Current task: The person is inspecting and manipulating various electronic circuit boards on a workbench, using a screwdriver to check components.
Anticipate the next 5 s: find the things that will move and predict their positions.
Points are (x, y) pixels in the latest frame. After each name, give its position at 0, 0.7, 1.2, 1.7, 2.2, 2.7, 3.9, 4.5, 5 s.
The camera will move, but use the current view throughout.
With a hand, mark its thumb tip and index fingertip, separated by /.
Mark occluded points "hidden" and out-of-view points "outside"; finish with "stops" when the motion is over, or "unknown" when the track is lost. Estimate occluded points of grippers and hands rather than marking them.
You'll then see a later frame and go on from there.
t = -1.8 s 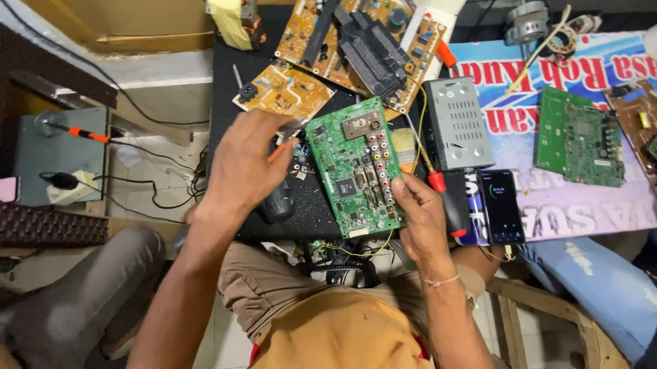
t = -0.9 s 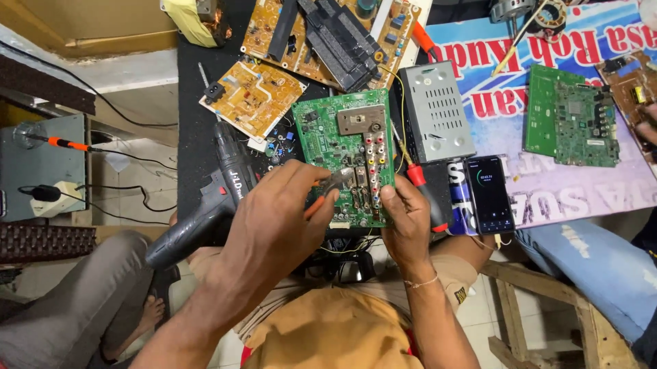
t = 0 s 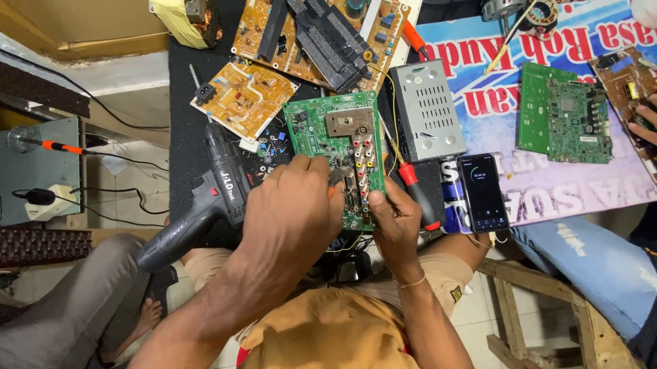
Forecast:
green circuit board with RCA jacks: (335, 157) (335, 159) (396, 161) (470, 214) (492, 223) (502, 225) (402, 176) (380, 174) (371, 175)
orange-handled cutting pliers: (335, 184) (317, 185) (304, 196) (313, 185) (307, 195) stops
long screwdriver with red and black handle: (404, 167) (404, 167) (404, 167) (404, 167) (404, 167) (401, 172) (186, 241) (192, 245) (194, 241)
left hand: (336, 184)/(318, 188) (338, 191)/(337, 184) (307, 198)/(299, 184) (347, 201)/(335, 181) (425, 215)/(433, 207) (422, 210)/(426, 207) (81, 302)/(69, 310) (98, 286)/(70, 271) unknown
right hand: (373, 191)/(366, 206) (375, 189)/(365, 204) (425, 193)/(414, 165) (496, 251)/(486, 214) (516, 265)/(508, 226) (527, 270)/(521, 230) (440, 203)/(440, 195) (420, 196)/(413, 188) (418, 198)/(408, 189)

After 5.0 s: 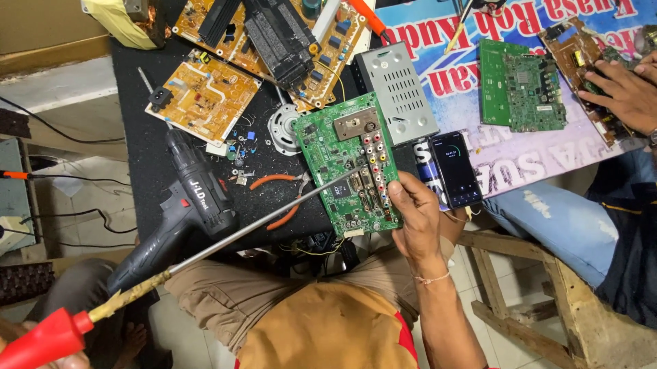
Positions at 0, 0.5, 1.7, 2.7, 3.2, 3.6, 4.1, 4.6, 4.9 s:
green circuit board with RCA jacks: (350, 166) (354, 166) (368, 158) (266, 161) (268, 152) (270, 147) (271, 146) (273, 145) (271, 131)
long screwdriver with red and black handle: (172, 258) (174, 252) (200, 224) (103, 313) (110, 305) (114, 295) (161, 265) (168, 252) (171, 248)
right hand: (399, 184)/(389, 175) (396, 181)/(388, 167) (402, 182)/(398, 169) (301, 198)/(285, 181) (301, 189)/(284, 172) (301, 188)/(287, 172) (300, 187)/(286, 170) (298, 188)/(285, 173) (313, 179)/(311, 156)

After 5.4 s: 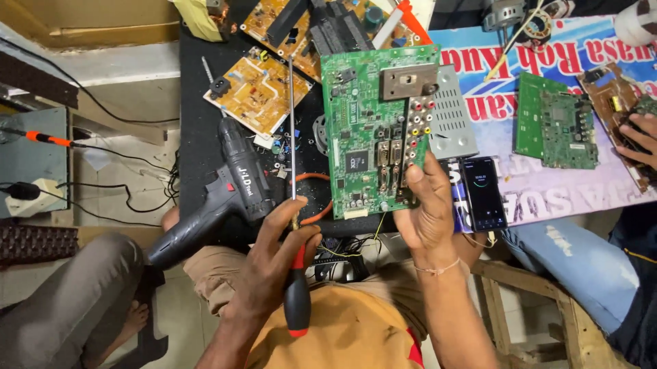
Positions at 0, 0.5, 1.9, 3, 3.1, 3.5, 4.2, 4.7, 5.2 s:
green circuit board with RCA jacks: (379, 131) (355, 149) (357, 142) (346, 148) (348, 148) (354, 141) (355, 141) (362, 140) (361, 141)
long screwdriver with red and black handle: (294, 195) (317, 215) (197, 241) (198, 231) (196, 225) (192, 222) (197, 219) (195, 191) (191, 195)
left hand: (318, 240)/(313, 232) (319, 250)/(327, 241) (84, 345)/(114, 316) (28, 292)/(118, 282) (33, 261)/(125, 266) (78, 241)/(138, 255) (57, 244)/(136, 260) (95, 192)/(134, 211) (100, 191)/(138, 205)
right hand: (409, 171)/(410, 152) (396, 178)/(402, 162) (397, 172)/(395, 157) (373, 177)/(375, 154) (375, 175)/(377, 155) (380, 172)/(383, 153) stops

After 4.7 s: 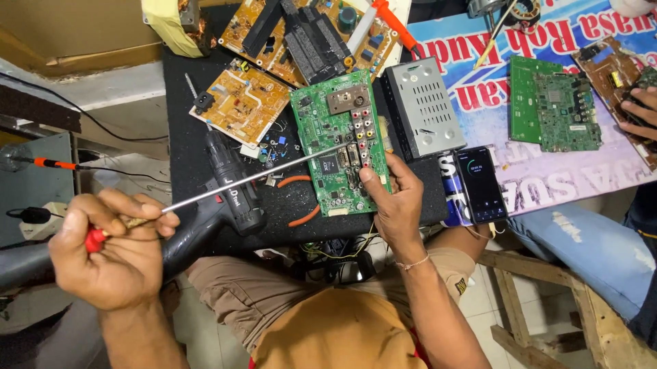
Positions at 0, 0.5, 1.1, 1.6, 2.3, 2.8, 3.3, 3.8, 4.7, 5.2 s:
long screwdriver with red and black handle: (174, 207) (173, 211) (195, 253) (172, 228) (178, 217) (185, 209) (173, 240) (166, 248) (180, 217) (184, 260)
left hand: (73, 217)/(114, 232) (81, 215)/(120, 226) (92, 298)/(137, 296) (56, 248)/(110, 249) (96, 224)/(128, 227) (112, 214)/(139, 220) (73, 269)/(115, 265) (15, 301)/(84, 284) (111, 225)/(135, 232) (78, 295)/(127, 306)

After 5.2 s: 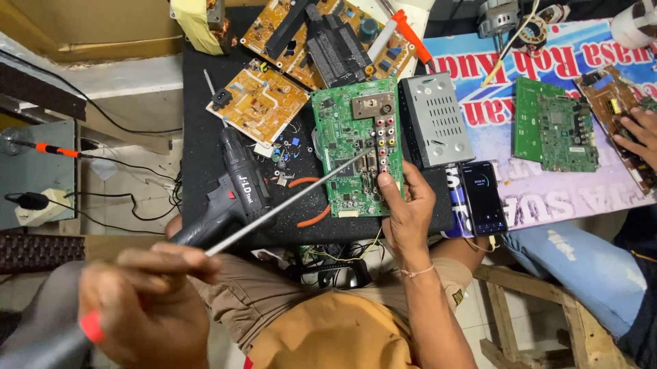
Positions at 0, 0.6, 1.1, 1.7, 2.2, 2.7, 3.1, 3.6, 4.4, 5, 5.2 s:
green circuit board with RCA jacks: (358, 148) (358, 151) (316, 148) (319, 153) (322, 154) (356, 146) (364, 135) (356, 144) stops
long screwdriver with red and black handle: (208, 252) (162, 265) (171, 265) (170, 261) (176, 257) (180, 255) (185, 256) (197, 251) (211, 251) (246, 264) (251, 268)
left hand: (108, 281)/(152, 295) (51, 303)/(103, 302) (108, 272)/(153, 281) (125, 266)/(151, 276) (139, 263)/(170, 274) (152, 256)/(185, 268) (164, 254)/(194, 266) (176, 256)/(204, 262) (102, 359)/(163, 319) (110, 362)/(190, 331) (131, 362)/(205, 325)
right hand: (381, 175)/(384, 158) (374, 183)/(386, 158) (341, 187)/(329, 170) (339, 184)/(325, 171) (346, 182)/(325, 171) (369, 179)/(381, 149) (396, 176)/(409, 153) (389, 174)/(396, 150) stops

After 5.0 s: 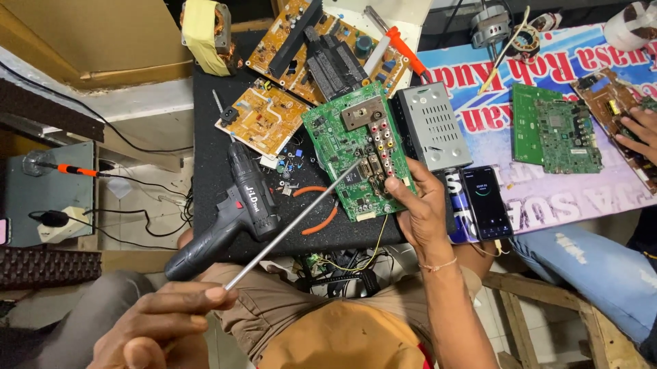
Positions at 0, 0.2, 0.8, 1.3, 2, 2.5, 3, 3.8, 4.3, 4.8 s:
green circuit board with RCA jacks: (359, 152) (360, 153) (365, 153) (367, 151) (364, 152) (364, 153) (365, 153) (364, 155) (365, 155) (345, 142)
long screwdriver with red and black handle: (251, 263) (257, 266) (239, 261) (225, 244) (225, 241) (211, 227) (220, 222) (223, 227) (215, 229) (176, 253)
left hand: (130, 348)/(201, 327) (149, 348)/(215, 320) (166, 293)/(213, 301) (181, 259)/(204, 264) (187, 244)/(204, 248) (168, 222)/(191, 233) (178, 216)/(197, 220) (179, 223)/(197, 227) (160, 232)/(180, 242) (130, 253)/(153, 258)
right hand: (388, 182)/(392, 158) (389, 182)/(393, 156) (386, 182)/(393, 155) (387, 180)/(394, 157) (387, 179)/(396, 155) (385, 180)/(393, 157) (388, 181)/(395, 156) (386, 181)/(393, 156) (386, 179)/(393, 156) (367, 182)/(375, 152)

